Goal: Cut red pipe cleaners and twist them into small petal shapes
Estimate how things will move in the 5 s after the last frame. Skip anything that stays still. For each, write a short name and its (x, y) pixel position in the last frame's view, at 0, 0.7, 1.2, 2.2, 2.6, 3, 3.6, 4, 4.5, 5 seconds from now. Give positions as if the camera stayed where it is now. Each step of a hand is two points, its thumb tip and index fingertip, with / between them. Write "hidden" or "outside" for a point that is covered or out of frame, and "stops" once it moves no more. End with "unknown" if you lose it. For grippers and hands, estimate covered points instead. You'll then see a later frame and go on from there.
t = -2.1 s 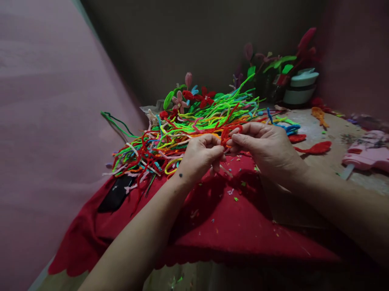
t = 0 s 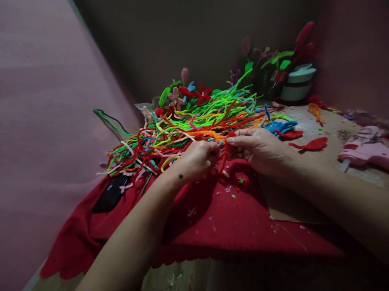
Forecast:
red pipe cleaner petal: (229, 144) (224, 136) (221, 142) (221, 146) (220, 148) (221, 145) (224, 148) stops
left hand: (213, 162)/(219, 165) (227, 148)/(227, 151) (225, 141)/(222, 145) (220, 142)/(220, 145) (222, 139)/(218, 148) (223, 139)/(219, 146) (224, 149)/(222, 153) (225, 151)/(220, 157) (224, 145)/(220, 153) (223, 139)/(218, 147)
right hand: (226, 142)/(235, 143) (223, 141)/(227, 147) (223, 147)/(223, 158) (221, 152)/(224, 159) (223, 153)/(226, 157) (222, 148)/(225, 148) (225, 152)/(227, 159) (219, 158)/(221, 169) (219, 161)/(227, 169) (217, 157)/(228, 167)

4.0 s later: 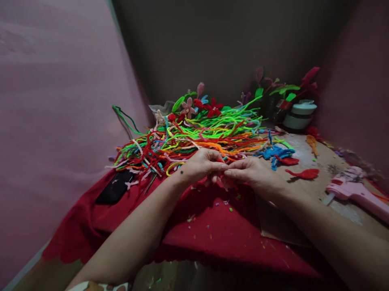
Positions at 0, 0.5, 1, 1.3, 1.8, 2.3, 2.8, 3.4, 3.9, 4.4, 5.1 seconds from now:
red pipe cleaner petal: (227, 166) (227, 167) (228, 166) (226, 169) (224, 168) (230, 159) (232, 157) (230, 160) (229, 159) (230, 159) (232, 161)
left hand: (231, 168)/(225, 172) (231, 163)/(225, 169) (231, 157)/(225, 163) (228, 163)/(226, 166) (224, 163)/(219, 168) (231, 153)/(226, 156) (228, 162)/(226, 158) (225, 166)/(226, 171) (227, 166)/(225, 167) (227, 165)/(226, 166) (232, 164)/(225, 170)
right hand: (225, 174)/(224, 183) (224, 176)/(229, 184) (223, 172)/(231, 182) (224, 177)/(232, 185) (223, 177)/(229, 186) (227, 167)/(233, 171) (231, 163)/(234, 165) (228, 167)/(228, 173) (229, 168)/(231, 170) (228, 165)/(230, 170) (226, 173)/(226, 166)

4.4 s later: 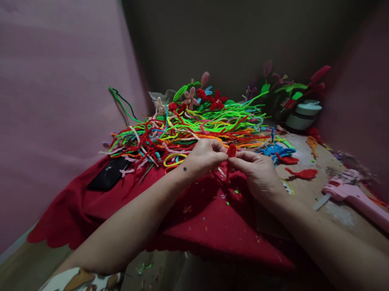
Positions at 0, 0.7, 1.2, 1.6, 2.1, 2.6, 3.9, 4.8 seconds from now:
left hand: (227, 159)/(227, 159) (233, 158)/(226, 163) (233, 159)/(227, 163) (237, 163)/(228, 166) (231, 158)/(225, 166) (231, 161)/(226, 162) (233, 159)/(228, 161) (225, 164)/(219, 167)
right hand: (229, 159)/(230, 164) (226, 167)/(227, 159) (229, 167)/(226, 157) (229, 167)/(226, 160) (229, 165)/(225, 160) (226, 166)/(225, 162) (230, 159)/(229, 156) (226, 165)/(228, 166)

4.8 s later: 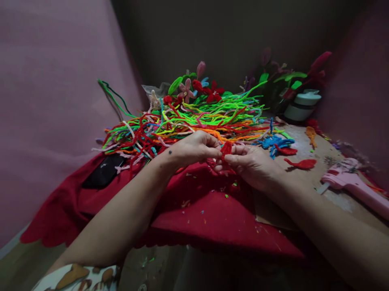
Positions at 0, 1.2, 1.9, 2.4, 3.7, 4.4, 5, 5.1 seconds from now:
red pipe cleaner petal: (226, 150) (230, 149) (240, 140) (239, 140) (239, 142) (236, 144) (239, 141) (241, 141)
left hand: (223, 157)/(217, 160) (223, 159)/(223, 159) (241, 155)/(234, 158) (237, 153)/(229, 154) (239, 150)/(229, 155) (236, 151)/(229, 153) (235, 150)/(230, 152) (234, 149)/(230, 152)
right hand: (224, 157)/(226, 158) (224, 153)/(226, 156) (234, 141)/(241, 145) (234, 145)/(241, 147) (234, 144)/(238, 147) (234, 139)/(232, 148) (231, 143)/(230, 147) (232, 142)/(230, 145)

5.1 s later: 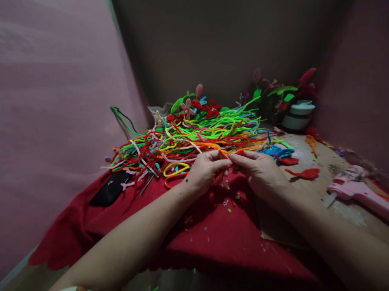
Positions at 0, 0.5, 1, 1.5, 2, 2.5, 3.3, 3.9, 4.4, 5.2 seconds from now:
red pipe cleaner petal: (238, 154) (236, 152) (230, 157) (227, 162) (231, 164) (227, 160) (234, 159) (237, 156) (238, 158) (239, 160)
left hand: (232, 162)/(229, 165) (231, 156)/(227, 161) (229, 154)/(229, 151) (231, 157)/(227, 160) (230, 162)/(231, 166) (225, 149)/(224, 159) (229, 164)/(226, 167) (233, 167)/(228, 171) (229, 167)/(227, 172) (234, 162)/(228, 160)
right hand: (230, 156)/(229, 158) (232, 157)/(230, 156) (226, 162)/(230, 172) (223, 169)/(227, 177) (221, 170)/(229, 181) (223, 166)/(228, 176) (231, 167)/(233, 167) (232, 160)/(234, 164) (230, 158)/(233, 170) (230, 163)/(229, 169)

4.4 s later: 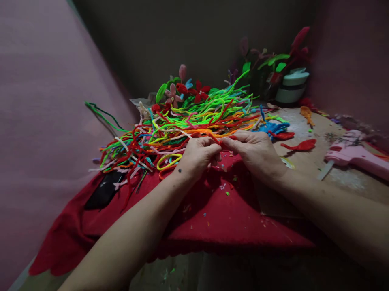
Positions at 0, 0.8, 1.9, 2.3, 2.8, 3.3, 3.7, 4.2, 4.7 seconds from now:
red pipe cleaner petal: (229, 138) (231, 140) (235, 136) (236, 128) (235, 135) (234, 135) (211, 122) (272, 127) (274, 129)
left hand: (222, 149)/(220, 155) (227, 143)/(220, 143) (220, 147)/(219, 150) (205, 130)/(206, 128) (225, 149)/(224, 160) (223, 146)/(224, 157) (211, 132)/(210, 140) (266, 122)/(258, 128) (207, 123)/(203, 132)
right hand: (221, 139)/(226, 152) (222, 145)/(223, 152) (225, 145)/(227, 150) (227, 134)/(228, 135) (226, 143)/(224, 147) (224, 139)/(223, 142) (231, 130)/(226, 139) (209, 180)/(218, 182) (211, 184)/(219, 188)

